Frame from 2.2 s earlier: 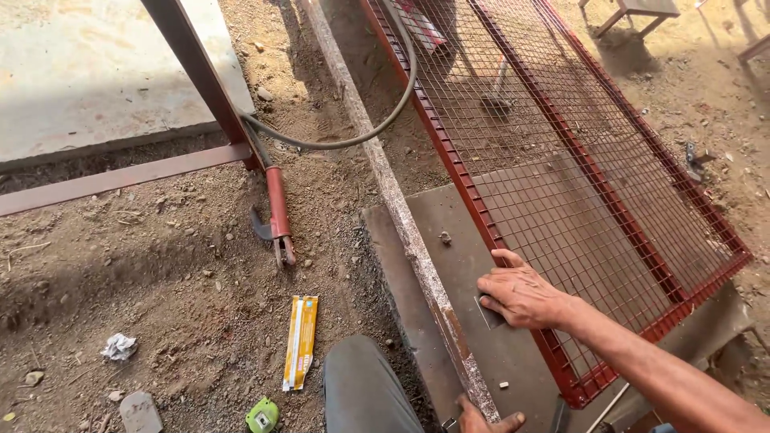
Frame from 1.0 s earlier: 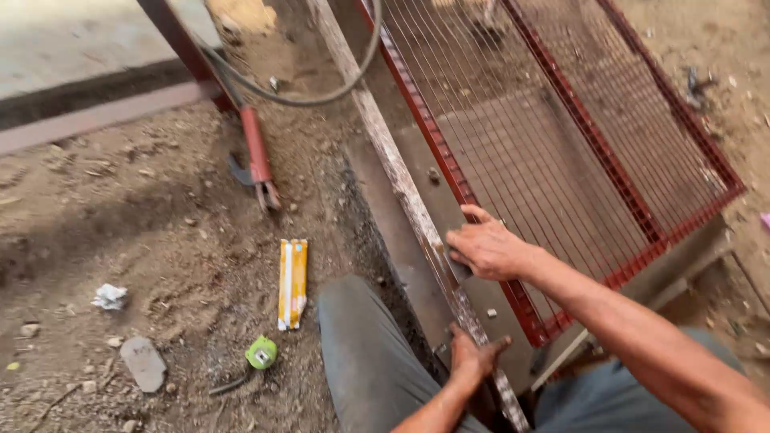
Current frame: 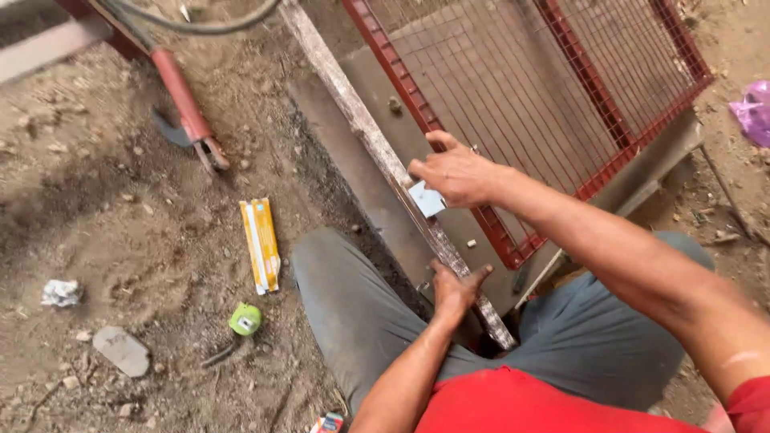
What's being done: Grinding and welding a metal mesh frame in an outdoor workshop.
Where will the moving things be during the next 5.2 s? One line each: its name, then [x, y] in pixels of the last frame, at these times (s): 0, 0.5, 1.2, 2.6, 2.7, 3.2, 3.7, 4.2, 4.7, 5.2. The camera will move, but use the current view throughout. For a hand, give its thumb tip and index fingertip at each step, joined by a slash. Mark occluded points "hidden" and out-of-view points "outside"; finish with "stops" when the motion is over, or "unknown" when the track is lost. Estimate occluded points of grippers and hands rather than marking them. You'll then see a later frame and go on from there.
red wire mesh frame: [535, 96] [538, 18] [536, 70] [530, 37] [530, 39] [526, 134] [499, 154] [527, 141] [524, 132] [522, 104]
long rusty white-speckled metal bar: [391, 168] [350, 72] [370, 135] [354, 100] [354, 102] [376, 169] [372, 168] [389, 172] [380, 175] [387, 174]
left hand: [491, 270]/[436, 261] [497, 268]/[434, 259] [492, 280]/[429, 263] [494, 275]/[431, 265] [495, 276]/[432, 267] [480, 289]/[432, 274] [481, 276]/[441, 268] [489, 280]/[449, 268] [487, 283]/[446, 274] [489, 285]/[434, 275]
right hand: [432, 184]/[421, 176] [445, 182]/[419, 173] [426, 196]/[410, 182] [439, 199]/[429, 180] [438, 203]/[424, 182] [447, 211]/[432, 181] [573, 296]/[541, 282] [505, 285]/[480, 248] [509, 299]/[504, 291] [454, 210]/[450, 197]

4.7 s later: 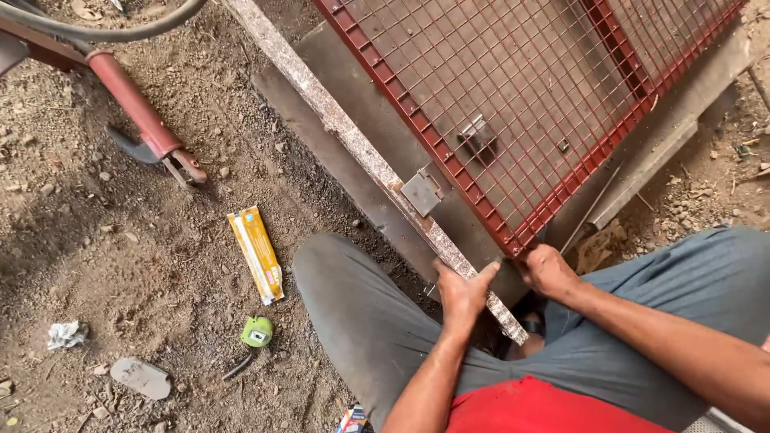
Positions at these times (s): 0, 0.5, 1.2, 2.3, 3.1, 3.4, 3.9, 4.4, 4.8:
red wire mesh frame: [529, 84] [530, 94] [530, 94] [530, 94] [530, 94] [530, 94] [530, 94] [530, 94] [588, 42]
long rusty white-speckled metal bar: [367, 156] [375, 154] [377, 153] [375, 156] [367, 154] [370, 158] [374, 156] [369, 131] [349, 111]
small white chalk piece: hidden hidden hidden hidden [436, 220] [434, 219] [424, 227] [547, 194] [522, 208]
left hand: [496, 265]/[451, 256] [499, 266]/[439, 257] [499, 268]/[440, 258] [498, 270]/[436, 262] [481, 265]/[446, 256] [482, 269]/[446, 258] [482, 263]/[466, 249] [500, 249]/[439, 241] [500, 252]/[452, 240]
right hand: [521, 269]/[515, 260] [454, 206]/[448, 193] [412, 176]/[399, 177] [428, 187]/[415, 179] [442, 223]/[443, 216] [441, 222]/[443, 216] [434, 232]/[435, 225] [552, 197]/[553, 188] [520, 208]/[519, 200]

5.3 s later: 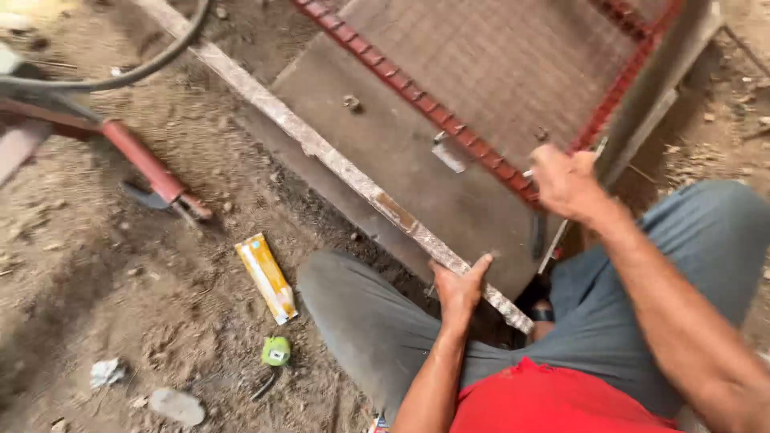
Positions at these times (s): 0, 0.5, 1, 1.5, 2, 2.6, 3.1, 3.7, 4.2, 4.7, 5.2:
red wire mesh frame: [505, 66] outside [534, 74] stops
long rusty white-speckled metal bar: [327, 156] [305, 135] [307, 138] [322, 146] [315, 130] [313, 108] [321, 120] [290, 119] stops
small white chalk piece: [528, 173] [537, 164] hidden hidden hidden hidden hidden hidden [607, 211] hidden hidden
left hand: [487, 257]/[444, 249] [485, 255]/[426, 255] [463, 257]/[444, 257] [455, 255]/[440, 256] [469, 255]/[430, 255] [468, 256]/[432, 244] [462, 257]/[435, 250] [346, 210]/[334, 201] [353, 203]/[344, 191] [357, 189]/[349, 180] [347, 182]/[337, 169]
right hand: [538, 171]/[538, 165] [542, 160]/[539, 145] [435, 266]/[442, 246] [432, 259]/[438, 239] [440, 246]/[436, 225] [442, 230]/[438, 216] [447, 228]/[444, 219] [550, 217]/[529, 208] [607, 211]/[599, 204] [543, 204]/[539, 191] [515, 242]/[501, 216]

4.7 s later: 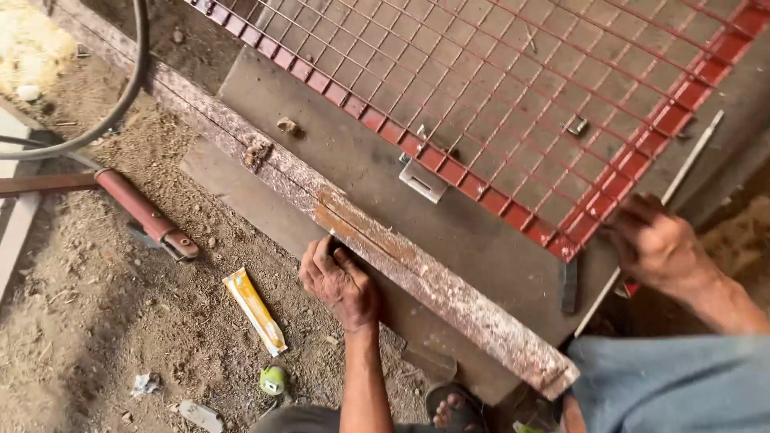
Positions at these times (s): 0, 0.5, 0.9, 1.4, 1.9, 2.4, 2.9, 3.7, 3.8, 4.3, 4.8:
short grey rectangular metal piece: [430, 361] [430, 361] [430, 361] [430, 361] [390, 302] [339, 225] [346, 226] [345, 229] [348, 229] [352, 229] [366, 211]
left hand: [338, 249]/[329, 237] [324, 243]/[311, 229] [308, 267]/[297, 258] [329, 328]/[324, 319] [387, 368]/[404, 354] [306, 211]/[331, 200] [321, 222]/[342, 188] [319, 217]/[343, 192] [312, 216]/[343, 201] [310, 215]/[345, 205] [279, 245]/[266, 215]
right hand: [610, 231]/[602, 216] [564, 289]/[545, 250] [585, 311]/[569, 293] [573, 322]/[553, 302] [543, 334]/[516, 305] [542, 349]/[526, 328] [528, 354]/[512, 333] [530, 360]/[509, 328] [531, 361]/[507, 327] [537, 368]/[518, 337] [545, 373]/[529, 343]

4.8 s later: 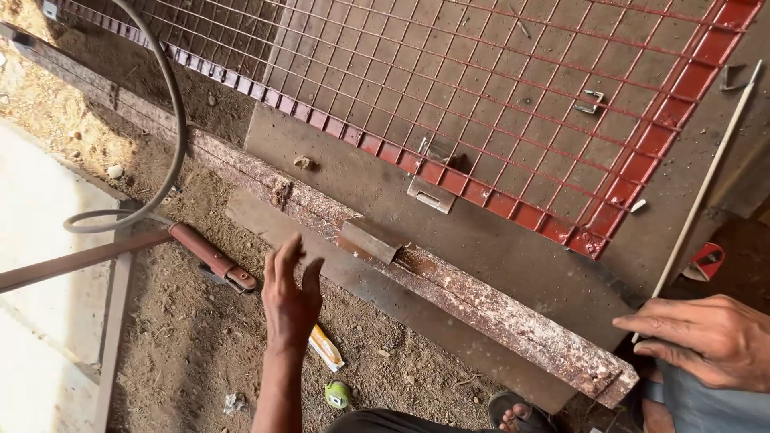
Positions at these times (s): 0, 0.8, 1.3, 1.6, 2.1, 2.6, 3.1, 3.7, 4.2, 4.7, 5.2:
short grey rectangular metal piece: [371, 241] [371, 241] [371, 241] [371, 241] [371, 241] [371, 241] [393, 211] [401, 214] [399, 205] stops
left hand: [324, 261]/[305, 236] [289, 206]/[291, 205] [309, 195]/[297, 181] [314, 209]/[303, 199] [306, 189]/[303, 187] [311, 188]/[305, 186] [312, 184]/[300, 179] [317, 182]/[307, 177] [371, 211]/[377, 161] [374, 205]/[387, 176] [374, 198]/[383, 175]

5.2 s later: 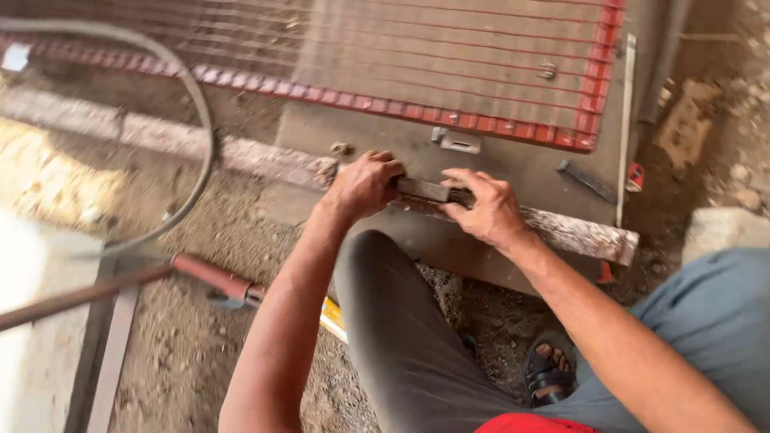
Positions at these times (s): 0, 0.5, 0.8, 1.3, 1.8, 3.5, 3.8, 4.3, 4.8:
red welding electrode holder: [223, 280] [223, 280] [223, 280] [223, 280] [225, 281] [279, 269] [517, 228] [679, 308] [671, 319]
left hand: [396, 193]/[401, 173] [370, 204]/[365, 164] [236, 288]/[217, 299] [210, 292]/[196, 312] [221, 269]/[211, 279] unknown
right hand: [442, 208]/[443, 174] [438, 216]/[444, 165] [465, 220]/[473, 173] [501, 254]/[494, 226] [529, 280]/[519, 250] [408, 432]/[342, 363] [554, 374]/[500, 336] [609, 376]/[626, 309] [655, 356]/[650, 307]

